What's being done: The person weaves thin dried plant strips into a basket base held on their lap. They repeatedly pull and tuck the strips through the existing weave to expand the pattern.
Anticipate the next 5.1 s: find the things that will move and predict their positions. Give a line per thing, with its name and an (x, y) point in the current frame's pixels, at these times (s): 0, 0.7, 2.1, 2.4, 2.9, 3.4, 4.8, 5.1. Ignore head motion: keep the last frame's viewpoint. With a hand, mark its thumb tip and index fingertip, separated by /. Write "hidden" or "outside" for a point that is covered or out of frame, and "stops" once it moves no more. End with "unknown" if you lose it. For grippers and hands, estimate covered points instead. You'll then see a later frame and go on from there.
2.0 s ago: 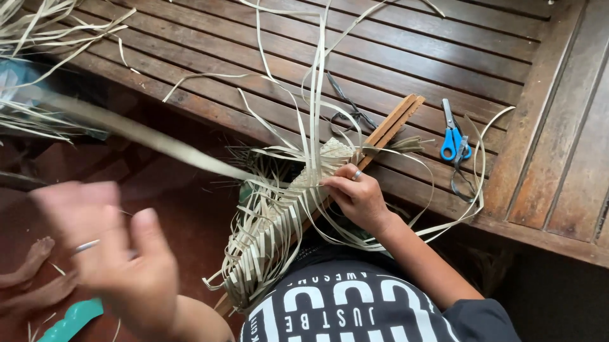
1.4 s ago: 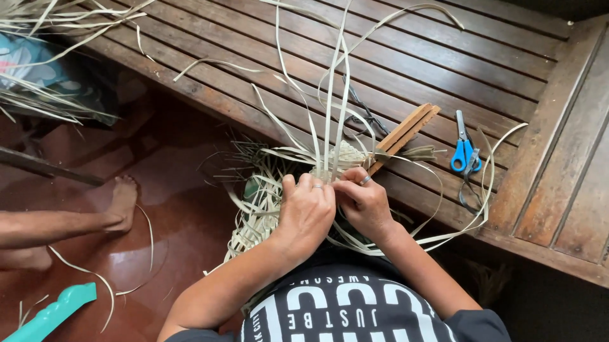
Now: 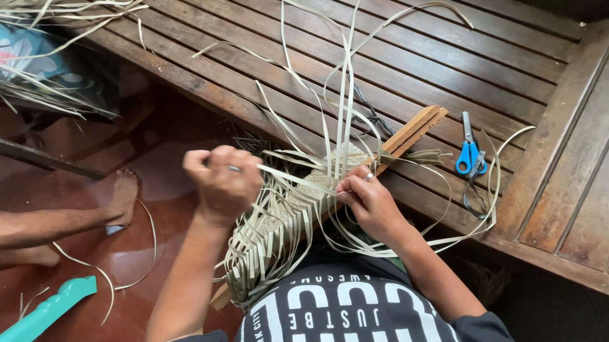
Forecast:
woven plant-strip basket base with wooden clamp: (306, 199) (313, 194) (317, 195) (322, 190) (318, 183) (319, 183) (315, 187) (321, 183)
left hand: (250, 167)/(250, 167) (330, 201)/(322, 186) (324, 208)/(318, 214) (322, 211)/(321, 211) (334, 208)/(333, 210) (330, 205)/(327, 207) (334, 205)/(328, 206) (340, 206)/(331, 211)
right hand: (337, 193)/(340, 194) (357, 186)/(357, 178) (342, 203)/(341, 201) (371, 203)/(365, 206) (366, 182)/(372, 163) (337, 192)/(337, 189) (332, 228)/(327, 232) (341, 226)/(337, 232)

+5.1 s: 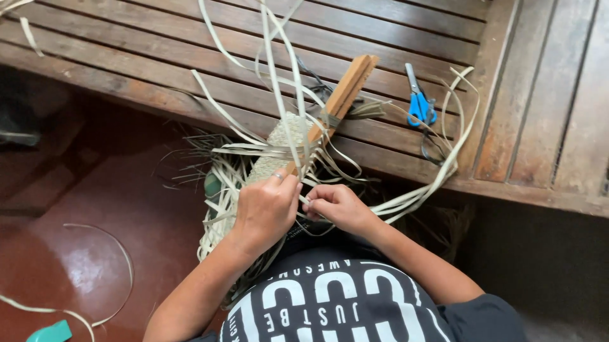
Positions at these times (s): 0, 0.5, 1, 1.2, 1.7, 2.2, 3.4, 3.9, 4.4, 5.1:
woven plant-strip basket base with wooden clamp: (276, 166) (275, 167) (267, 170) (266, 169) (266, 170) (264, 169) (262, 188) (256, 185) (251, 190) (255, 199)
left hand: (300, 185)/(292, 193) (300, 185)/(292, 193) (290, 184)/(285, 187) (290, 185)/(285, 189) (284, 185)/(285, 184) (288, 182)/(282, 185) (293, 177)/(290, 185) (295, 175)/(289, 177) (287, 173)/(290, 183) (259, 197)/(269, 185)
right hand: (307, 205)/(304, 213) (410, 227)/(409, 230) (299, 198)/(294, 190) (294, 198)/(292, 199) (294, 200)/(294, 199) (325, 169)/(319, 165) (297, 199)/(294, 191) (340, 153)/(348, 147) (302, 189)/(310, 191) (315, 191)/(324, 198)

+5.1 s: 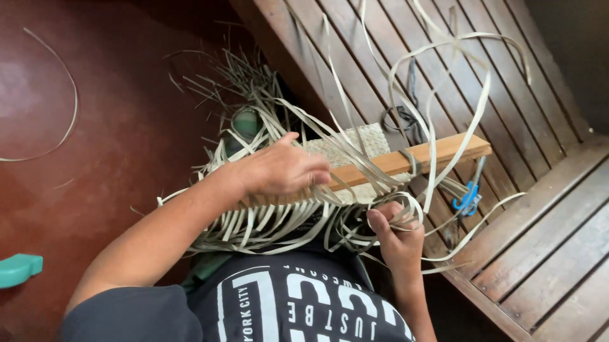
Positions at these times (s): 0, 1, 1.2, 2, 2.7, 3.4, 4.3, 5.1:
woven plant-strip basket base with wooden clamp: (309, 178) (292, 196) (294, 198) (304, 193) (305, 188) (311, 166) (323, 156) (328, 158)
left hand: (330, 184)/(331, 174) (274, 281)/(297, 248) (262, 286)/(300, 257) (335, 278)/(348, 235) (303, 215)/(300, 189) (311, 158)/(303, 160) (359, 161)/(351, 162) (358, 152)/(355, 156)
right hand: (370, 211)/(369, 221) (373, 219)/(374, 228) (374, 226)/(374, 230) (364, 232)/(365, 226) (371, 218)/(365, 217) (383, 172)/(377, 176) (386, 179)/(390, 174) (466, 182)/(472, 165)

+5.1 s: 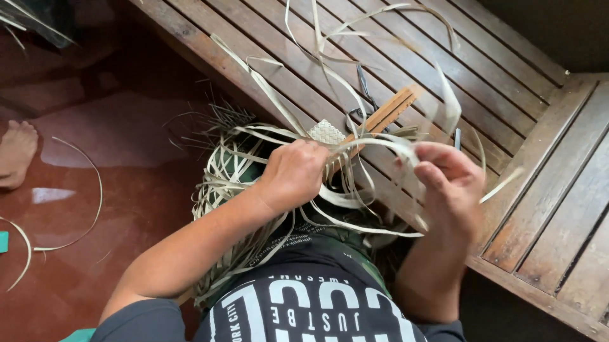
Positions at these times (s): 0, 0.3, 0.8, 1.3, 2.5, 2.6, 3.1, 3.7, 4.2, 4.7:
woven plant-strip basket base with wooden clamp: (285, 176) (289, 174) (287, 179) (285, 175) (276, 176) (275, 174) (274, 177) (274, 177) (276, 179) (271, 181)
left hand: (317, 163)/(317, 167) (323, 164)/(318, 173) outside/(317, 32) (306, 178)/(296, 172) (305, 183)/(319, 173) (291, 176)/(298, 164) (229, 135)/(221, 112) (324, 158)/(318, 153) (144, 61)/(154, 63) (304, 180)/(295, 170)
right hand: (403, 163)/(408, 147) (358, 221)/(348, 205) (346, 227)/(346, 231) (339, 174)/(333, 165) (324, 166)/(324, 162) (323, 167)/(320, 164) (313, 165)/(318, 163) (325, 165)/(325, 166) (318, 176)/(319, 174) (310, 177)/(307, 173)

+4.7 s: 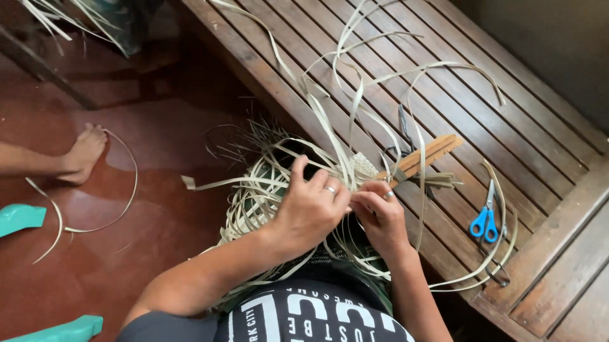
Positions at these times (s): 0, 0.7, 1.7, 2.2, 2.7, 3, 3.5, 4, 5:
woven plant-strip basket base with wooden clamp: (314, 199) (305, 205) (320, 200) (324, 198) (324, 194) (324, 196) (326, 193) (327, 199) (329, 198)
left hand: (347, 203)/(341, 193) (340, 202)/(336, 200) (320, 190)/(327, 169) (347, 206)/(335, 195) (345, 201)/(340, 201) (345, 206)/(340, 208) (347, 205)/(333, 211) (350, 214)/(342, 219) (352, 218)/(354, 211)
right hand: (349, 201)/(348, 198) (358, 197)/(351, 198) (353, 191)/(348, 189) (369, 211)/(369, 204) (363, 206)/(359, 207) (355, 211)/(350, 211) (461, 303)/(446, 298) (399, 233)/(396, 219) (370, 237)/(372, 240)

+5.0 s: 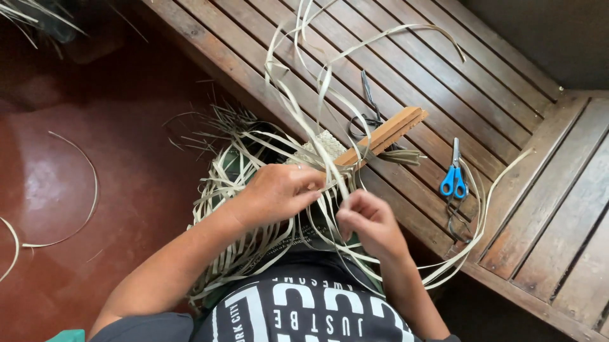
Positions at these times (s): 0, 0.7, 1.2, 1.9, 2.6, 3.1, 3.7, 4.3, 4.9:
woven plant-strip basket base with wooden clamp: (293, 179) (293, 181) (287, 183) (290, 181) (294, 178) (297, 177) (300, 179) (302, 176) (318, 175)
left hand: (319, 196)/(321, 189) (319, 193)/(317, 194) (323, 195)/(317, 192) (325, 195)/(325, 197) (324, 191)/(319, 193) (330, 184)/(327, 190) (331, 186)/(326, 189) (331, 183)/(323, 186) (336, 186)/(338, 182)
right hand: (339, 214)/(342, 216) (325, 220)/(329, 210) (381, 215)/(408, 205) (324, 224)/(332, 221) (338, 190)/(336, 187) (342, 177)/(344, 182) (357, 210)/(363, 210) (328, 201)/(328, 198) (444, 276)/(444, 267)

